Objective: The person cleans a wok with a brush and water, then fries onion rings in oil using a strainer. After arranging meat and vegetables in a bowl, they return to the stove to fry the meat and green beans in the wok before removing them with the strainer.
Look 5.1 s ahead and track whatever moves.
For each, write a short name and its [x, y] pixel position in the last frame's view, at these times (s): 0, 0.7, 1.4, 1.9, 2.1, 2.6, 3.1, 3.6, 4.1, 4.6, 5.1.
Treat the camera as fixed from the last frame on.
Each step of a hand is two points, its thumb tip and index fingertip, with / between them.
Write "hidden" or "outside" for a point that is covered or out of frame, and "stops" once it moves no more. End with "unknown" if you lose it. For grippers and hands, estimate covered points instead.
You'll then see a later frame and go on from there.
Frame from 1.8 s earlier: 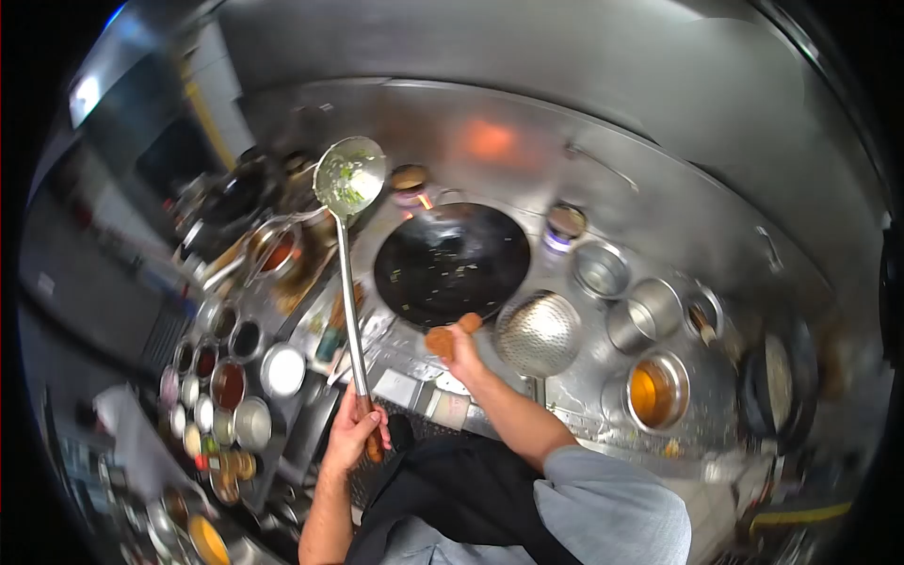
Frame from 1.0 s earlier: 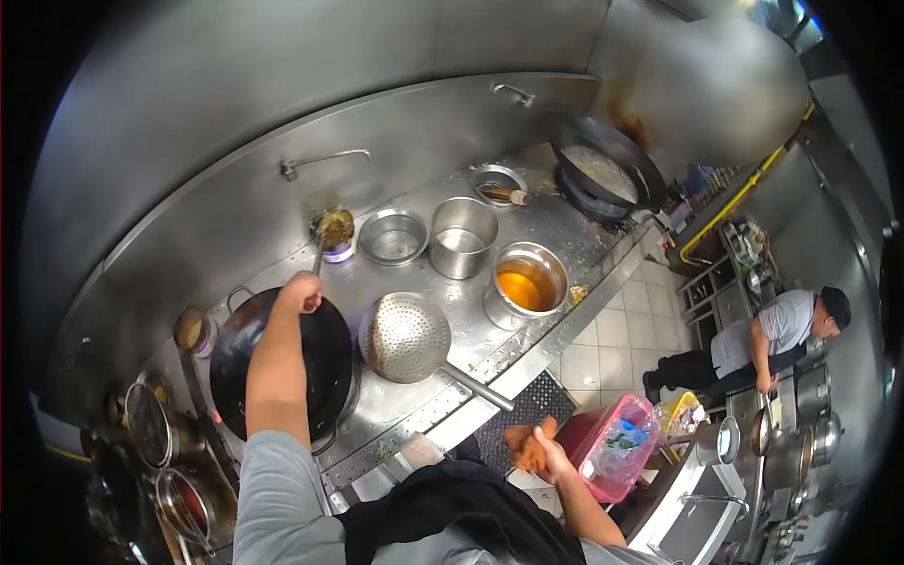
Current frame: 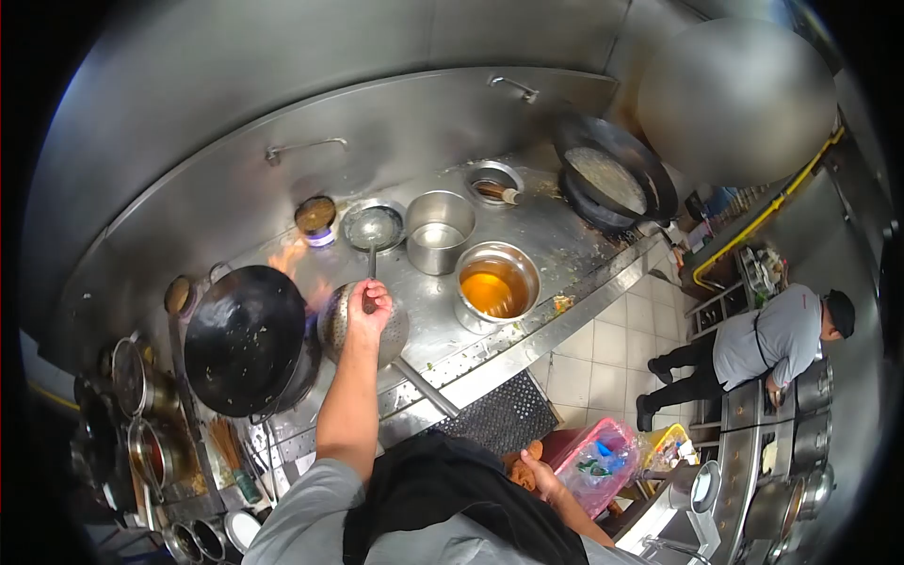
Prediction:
long steel ladle with wooden grip: [371, 258] [237, 430] [271, 335] [384, 253] [377, 255] [225, 364] [165, 415] [188, 395] [211, 424] [205, 418] [197, 388]
orange cloth: [525, 468] [353, 446] stops
bamboo wok brush with green handle: [232, 458] [232, 458] [232, 458] [232, 458] [232, 458] [232, 458] [220, 446] [274, 442] [264, 339] [260, 344] [244, 305]
left hand: [367, 279]/[367, 283] [239, 496]/[238, 484] [316, 425]/[289, 399] [403, 275]/[402, 277] [382, 276]/[380, 279] [231, 405]/[230, 405] [184, 481]/[180, 453] [203, 454]/[195, 425] [222, 473]/[222, 471] [221, 459]/[221, 451] [229, 453]/[210, 430]
right hand: [525, 448]/[511, 458] [350, 454]/[359, 432] [473, 443]/[496, 425] [553, 493]/[572, 488] [543, 489]/[563, 481] [323, 454]/[320, 437] [225, 497]/[230, 471] [292, 477]/[291, 459] [263, 357]/[257, 334] [255, 357]/[253, 341] [251, 333]/[244, 307]

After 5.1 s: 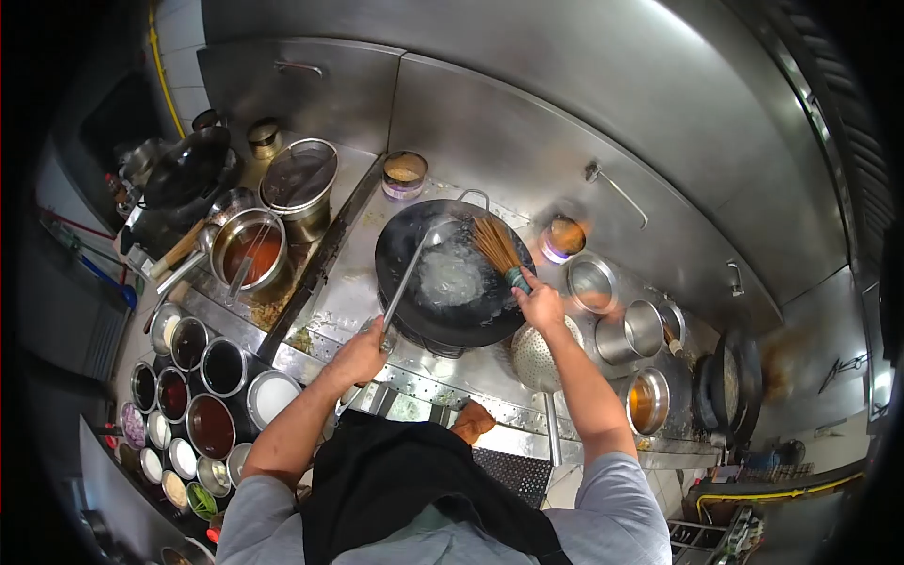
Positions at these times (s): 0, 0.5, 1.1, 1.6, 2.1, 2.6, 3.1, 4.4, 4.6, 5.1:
long steel ladle with wooden grip: [408, 274] [432, 334] [427, 315] [420, 312] [409, 289] [432, 346] [407, 297] [383, 337] [382, 332] [399, 312]
bamboo wok brush with green handle: [504, 257] [472, 274] [487, 269] [471, 287] [493, 277] [472, 283] [475, 246] [480, 292] [478, 267] [483, 271]
left hand: [378, 349]/[378, 314] [387, 373]/[403, 373] [398, 366]/[406, 363] [389, 358]/[392, 355] [375, 369]/[370, 335] [393, 382]/[413, 379] [356, 359]/[363, 327] [331, 383]/[330, 383] [329, 374]/[325, 370] [340, 352]/[334, 340]
right hand: [516, 293]/[526, 270] [495, 310]/[496, 286] [496, 301]/[499, 279] [493, 328]/[498, 305] [512, 323]/[521, 299] [492, 309]/[491, 288] [504, 301]/[511, 275] [498, 313]/[496, 295] [500, 304]/[503, 294] [503, 302]/[508, 287]

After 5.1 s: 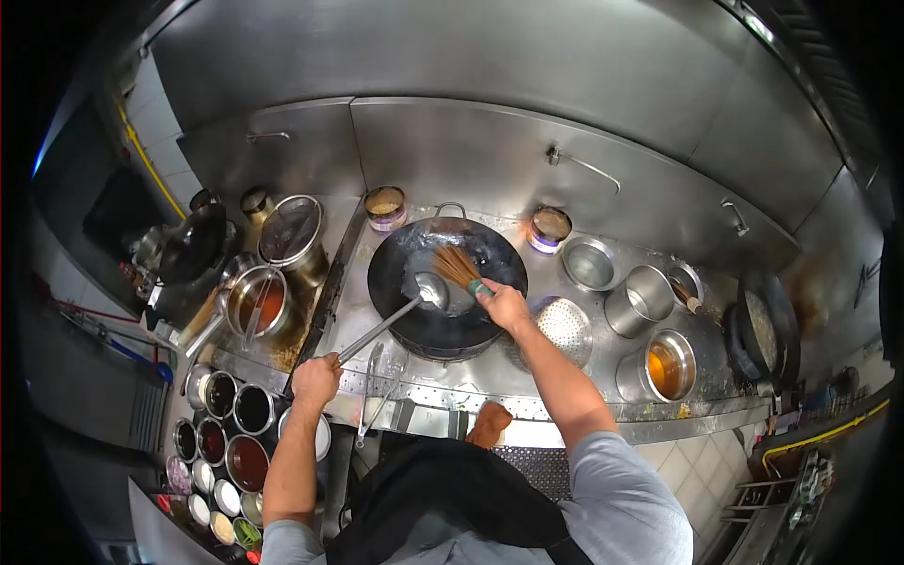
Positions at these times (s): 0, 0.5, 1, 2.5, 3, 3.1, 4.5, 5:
long steel ladle with wooden grip: [386, 325] [373, 320] [366, 311] [651, 356] [664, 367] stops
bamboo wok brush with green handle: [463, 274] [461, 276] [475, 272] [653, 445] [661, 427] [678, 431] [469, 311] [447, 323]
left hand: [341, 370]/[335, 361] [330, 384]/[324, 374] [334, 388]/[332, 384] [634, 400]/[644, 378] [631, 422]/[638, 410] [610, 448]/[616, 434] [444, 325]/[446, 307] [422, 341]/[435, 316]
right hand: [480, 296]/[485, 281] [483, 305]/[488, 290] [493, 310]/[500, 293] [645, 457]/[641, 452] [659, 440]/[653, 437] [650, 453]/[661, 450] [428, 361]/[430, 351] [433, 359]/[440, 361]

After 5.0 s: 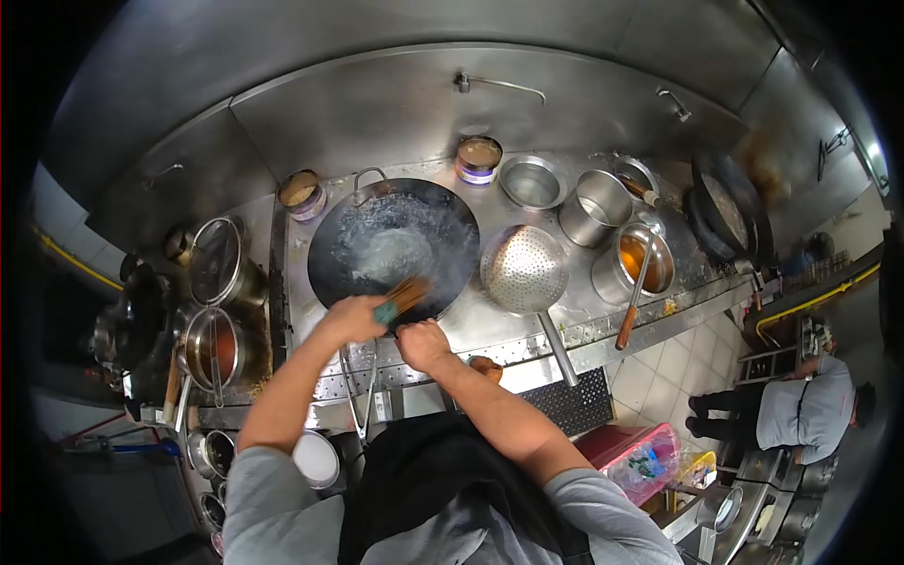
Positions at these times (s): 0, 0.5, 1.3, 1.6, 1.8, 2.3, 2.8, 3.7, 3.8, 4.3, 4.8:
black two-handled wok: [393, 254] [394, 256] [399, 260] [398, 261] [395, 269] [403, 293] [419, 297] [389, 261] stops
bamboo wok brush with green handle: [400, 301] [407, 280] [329, 210] [322, 221] [298, 279] [262, 412] [295, 406] [221, 107] [253, 128] [431, 264] [425, 255]
left hand: [381, 330]/[385, 297] [399, 312]/[392, 287] [334, 239]/[316, 223] [325, 264]/[304, 244] [311, 335]/[286, 314] [298, 468]/[264, 451] [328, 474]/[293, 453] [243, 150]/[212, 142] [280, 164]/[247, 156] [408, 308]/[408, 276] [412, 298]/[407, 266]
right hand: [400, 342]/[408, 341] [398, 343]/[405, 343] [398, 344]/[406, 344] [404, 347]/[410, 346] [417, 357]/[421, 357] [416, 400]/[425, 396] [444, 404]/[454, 403] [386, 344]/[393, 343] stops

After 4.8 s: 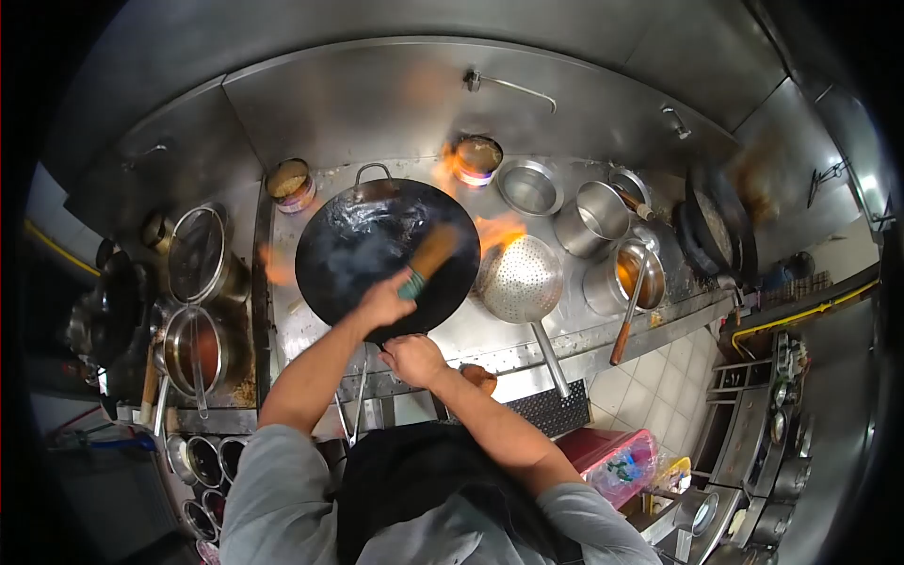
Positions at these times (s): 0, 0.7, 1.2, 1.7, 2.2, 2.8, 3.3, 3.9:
bamboo wok brush with green handle: [427, 263] [391, 309] [422, 292] [381, 238] [319, 179] [308, 165] [298, 201] [303, 220]
left hand: [412, 307]/[406, 272] [352, 338]/[372, 302] [416, 320]/[417, 281] [384, 280]/[370, 248] [340, 221]/[315, 195] [317, 216]/[297, 185] [305, 241]/[295, 211] [299, 260]/[297, 228]

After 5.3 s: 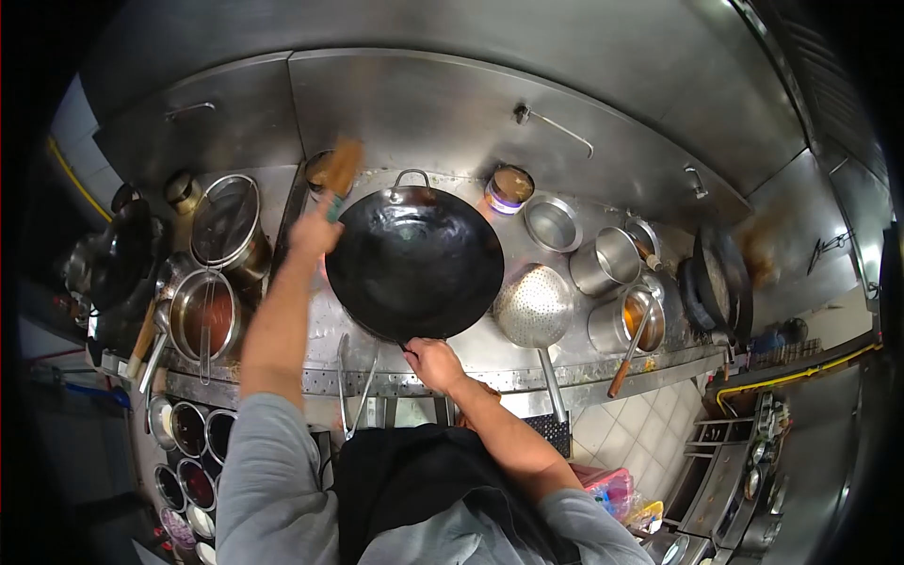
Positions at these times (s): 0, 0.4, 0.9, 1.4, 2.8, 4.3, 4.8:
long steel ladle with wooden grip: [641, 328] [641, 328] [641, 328] [641, 328] [641, 328] [203, 276] [213, 274]
bamboo wok brush with green handle: [339, 179] [392, 284] [318, 356] [325, 367] stops
fine mesh strainer with wire handle: [225, 223] [225, 223] [225, 223] [223, 225] [728, 297] [446, 251] [441, 263]
left hand: [333, 228]/[328, 193] [364, 303]/[384, 274] [335, 398]/[310, 373] [218, 345]/[217, 339] [599, 394]/[592, 384] [222, 322]/[223, 319] [200, 301]/[198, 303]
right hand: [408, 354]/[413, 352] [409, 355]/[413, 351] [409, 354]/[414, 352] [446, 376]/[444, 354] [666, 394]/[658, 394] [479, 376]/[469, 369] [488, 379]/[478, 375]

